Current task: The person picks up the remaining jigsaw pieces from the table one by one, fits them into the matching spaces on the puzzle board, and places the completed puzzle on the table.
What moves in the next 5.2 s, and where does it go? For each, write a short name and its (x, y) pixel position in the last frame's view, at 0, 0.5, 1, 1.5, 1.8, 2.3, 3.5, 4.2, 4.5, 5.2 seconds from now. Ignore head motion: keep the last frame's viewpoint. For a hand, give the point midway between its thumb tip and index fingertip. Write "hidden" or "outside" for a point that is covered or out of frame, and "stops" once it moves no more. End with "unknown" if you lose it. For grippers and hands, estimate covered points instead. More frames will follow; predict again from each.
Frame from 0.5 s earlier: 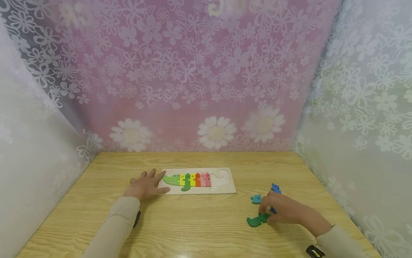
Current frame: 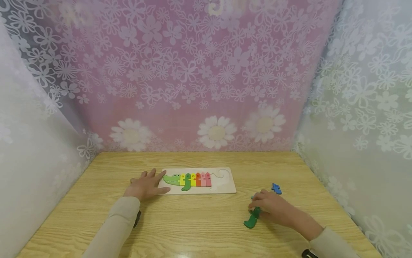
dark green leg puzzle piece: (254, 217) (251, 219) (248, 215) (241, 209) (236, 200) (229, 190) (219, 181) (216, 181) stops
right hand: (258, 212) (253, 221) (247, 219) (240, 211) (236, 202) (230, 193) (220, 183) (217, 183) stops

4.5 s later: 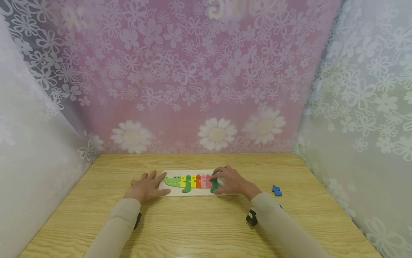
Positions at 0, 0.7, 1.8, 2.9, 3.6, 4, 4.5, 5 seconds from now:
right hand: (216, 186) (216, 186) (215, 187) (258, 184) (276, 191) (276, 192) (276, 191) (274, 188)

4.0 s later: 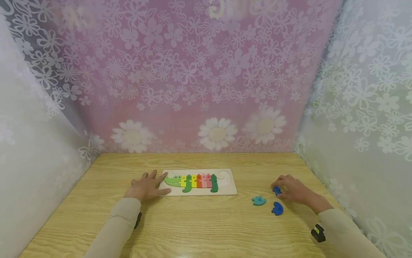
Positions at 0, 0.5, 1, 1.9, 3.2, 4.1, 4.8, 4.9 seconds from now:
small blue body puzzle piece: (277, 190) (276, 189) (274, 188) (253, 179) (222, 181) stops
right hand: (276, 192) (276, 190) (275, 188) (254, 179) (224, 180) stops

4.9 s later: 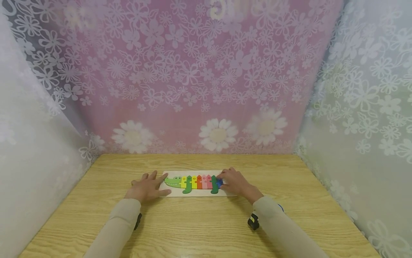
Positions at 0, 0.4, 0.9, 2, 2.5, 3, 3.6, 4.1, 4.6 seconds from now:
teal puzzle piece: (259, 202) (259, 202) (259, 202) (259, 202) (259, 202) (259, 202) (257, 202) (257, 201) (251, 194)
right hand: (222, 183) (222, 183) (230, 180) (260, 187) (262, 192) (263, 200) (260, 199) (257, 203) (252, 196)

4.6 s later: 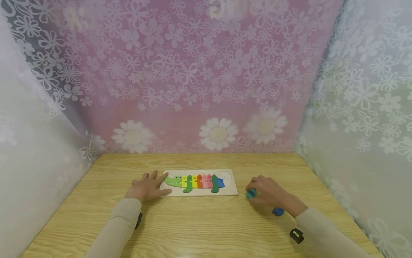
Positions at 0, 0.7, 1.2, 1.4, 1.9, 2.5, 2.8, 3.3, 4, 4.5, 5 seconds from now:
teal puzzle piece: (252, 193) (236, 183) (229, 180) stops
dark blue tail tip puzzle piece: (278, 211) (278, 211) (278, 211) (278, 211) (278, 211) (278, 211) (278, 211) (278, 211) (272, 204) (246, 177) (229, 169)
right hand: (252, 195) (237, 183) (229, 181) (228, 181) (228, 181) (233, 179) (248, 183) (275, 201) (270, 206) (248, 179) (231, 171)

